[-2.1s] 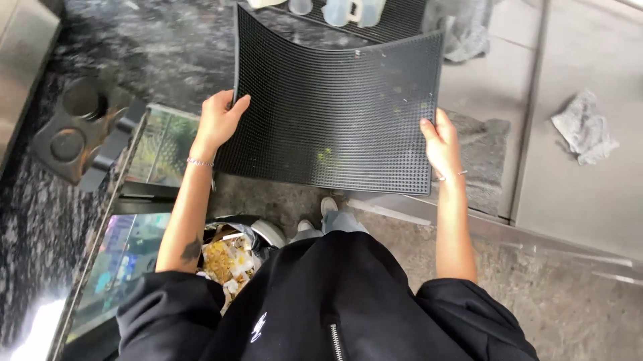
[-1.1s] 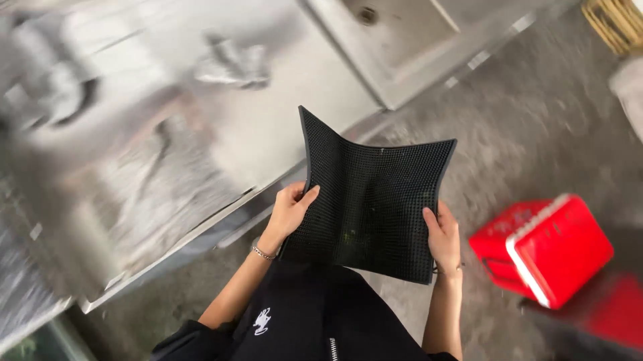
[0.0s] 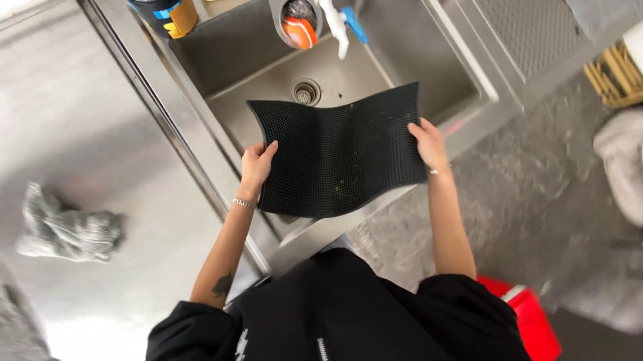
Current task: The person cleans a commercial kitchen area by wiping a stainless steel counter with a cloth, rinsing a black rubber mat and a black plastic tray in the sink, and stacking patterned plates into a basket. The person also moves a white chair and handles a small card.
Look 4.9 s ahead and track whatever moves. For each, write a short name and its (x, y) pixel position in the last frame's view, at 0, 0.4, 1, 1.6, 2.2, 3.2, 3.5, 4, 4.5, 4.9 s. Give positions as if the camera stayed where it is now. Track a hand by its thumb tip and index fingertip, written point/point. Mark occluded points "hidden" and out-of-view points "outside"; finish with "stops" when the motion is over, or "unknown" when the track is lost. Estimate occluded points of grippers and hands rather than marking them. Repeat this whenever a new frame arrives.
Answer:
black rubber bar mat with green specks: (337, 160) (335, 123) (337, 122) (329, 126) stops
blue tap handle: (354, 24) (354, 24) (354, 24) (354, 24) (357, 26) (345, 20) (342, 21) stops
left hand: (273, 145)/(273, 154) (283, 130)/(284, 139) (297, 153)/(295, 160) (304, 139)/(303, 140) (332, 62)/(341, 65) (342, 42)/(340, 40) (343, 40)/(335, 44) (340, 47)/(326, 52) stops
right hand: (406, 123)/(406, 119) (376, 99)/(377, 96) (377, 117)/(373, 110) (383, 35)/(377, 22) (363, 47)/(354, 14) (348, 29)/(341, 15) (344, 32)/(337, 13) stops

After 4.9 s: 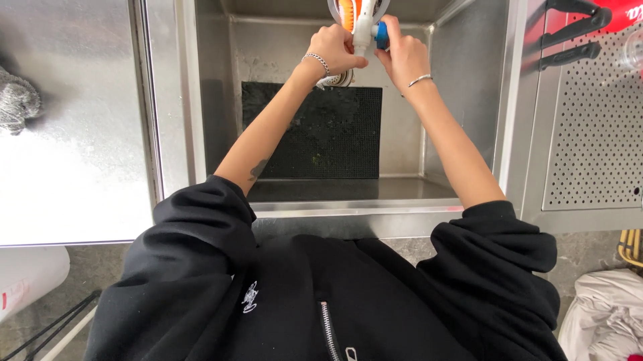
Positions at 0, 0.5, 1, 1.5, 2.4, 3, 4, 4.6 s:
blue tap handle: (382, 36) (393, 37) (390, 39) (397, 42) (394, 36) (385, 44) (385, 41) (383, 53)
white plastic faucet spout: (363, 32) (375, 32) (372, 30) (378, 35) (373, 38) (365, 37) stops
left hand: (364, 65)/(348, 61) (380, 67)/(365, 56) (376, 58)/(354, 41) (380, 62)/(370, 74) (378, 58)/(375, 75) (374, 57)/(341, 66) (369, 53)/(345, 65) (371, 52)/(348, 66)
right hand: (380, 51)/(385, 27) (391, 53)/(395, 27) (386, 57)/(392, 20) (404, 63)/(410, 42) (391, 38)/(390, 20) (390, 44)/(385, 35) (384, 37)/(387, 49) (385, 30)/(388, 51)

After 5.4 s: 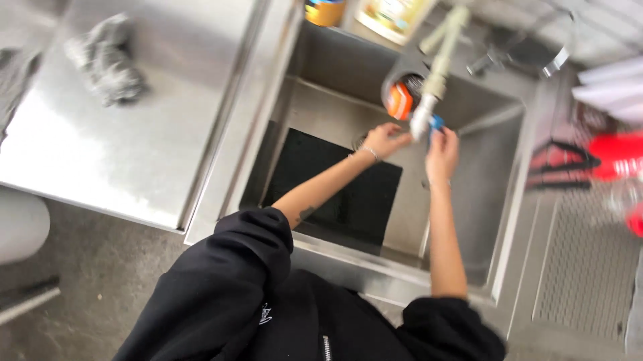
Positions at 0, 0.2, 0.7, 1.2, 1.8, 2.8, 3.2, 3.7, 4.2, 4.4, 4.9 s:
left hand: (409, 137)/(400, 133) (356, 154)/(349, 149) (136, 187)/(136, 175) (5, 250)/(16, 245) outside outside outside outside outside outside outside
right hand: (437, 134)/(443, 131) (399, 168)/(408, 164) (133, 197)/(129, 181) outside outside outside outside outside outside outside outside

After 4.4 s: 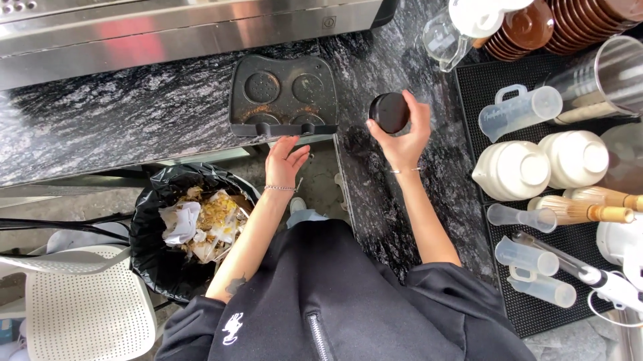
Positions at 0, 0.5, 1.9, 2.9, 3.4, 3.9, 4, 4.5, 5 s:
black tamping tray with round recesses: (283, 96) (283, 96) (283, 109) (308, 233) (364, 301) outside outside outside outside
left hand: (288, 139)/(287, 136) (284, 138)/(288, 137) (219, 126)/(220, 113) (234, 255)/(233, 222) (308, 318)/(312, 287) outside outside outside outside
right hand: (370, 119)/(408, 88) (365, 121)/(403, 94) (340, 112)/(339, 108) (368, 272)/(367, 261) (418, 357)/(417, 339) outside outside outside outside

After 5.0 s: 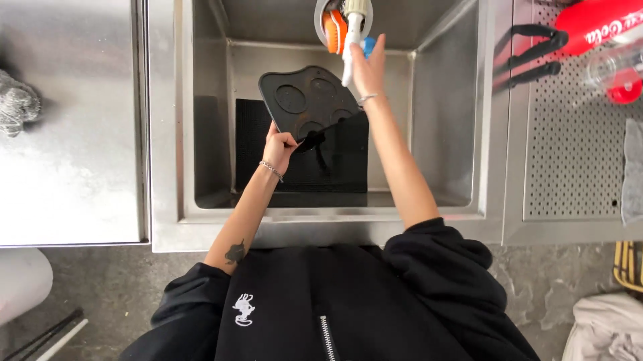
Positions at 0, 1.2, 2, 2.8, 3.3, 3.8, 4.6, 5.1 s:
black tamping tray with round recesses: (309, 102) (330, 77) (349, 75) (356, 98) (320, 132) (277, 148) (289, 148) (289, 148)
left hand: (294, 142)/(289, 111) (324, 104)/(321, 92) (332, 79)/(335, 84) (313, 90)/(313, 104) (292, 135)/(288, 134) (262, 155)/(251, 152) (326, 95)/(331, 108) (296, 157)/(290, 156)
right hand: (354, 45)/(384, 31) (343, 100)/(345, 85) (338, 102)/(342, 86) (393, 105)/(395, 105) (370, 88)/(374, 83) (362, 33)/(367, 57) (379, 74)/(380, 80) (356, 185)/(363, 188)

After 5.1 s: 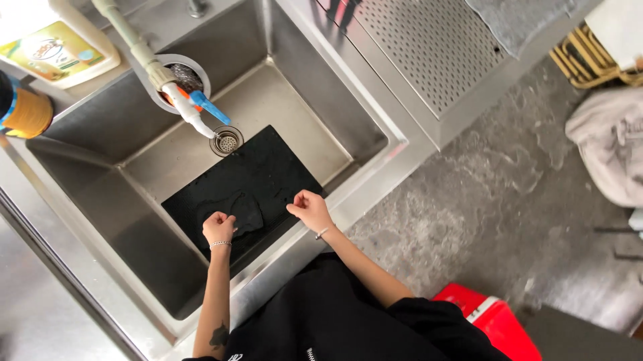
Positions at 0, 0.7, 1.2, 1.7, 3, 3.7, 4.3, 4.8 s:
left hand: (234, 219)/(229, 223) (329, 209)/(320, 190) (502, 193)/(498, 189) (577, 123)/(572, 125) outside outside outside outside
right hand: (288, 208)/(295, 206) (383, 234)/(387, 233) (502, 219)/(501, 217) (533, 191)/(529, 193) outside outside outside outside

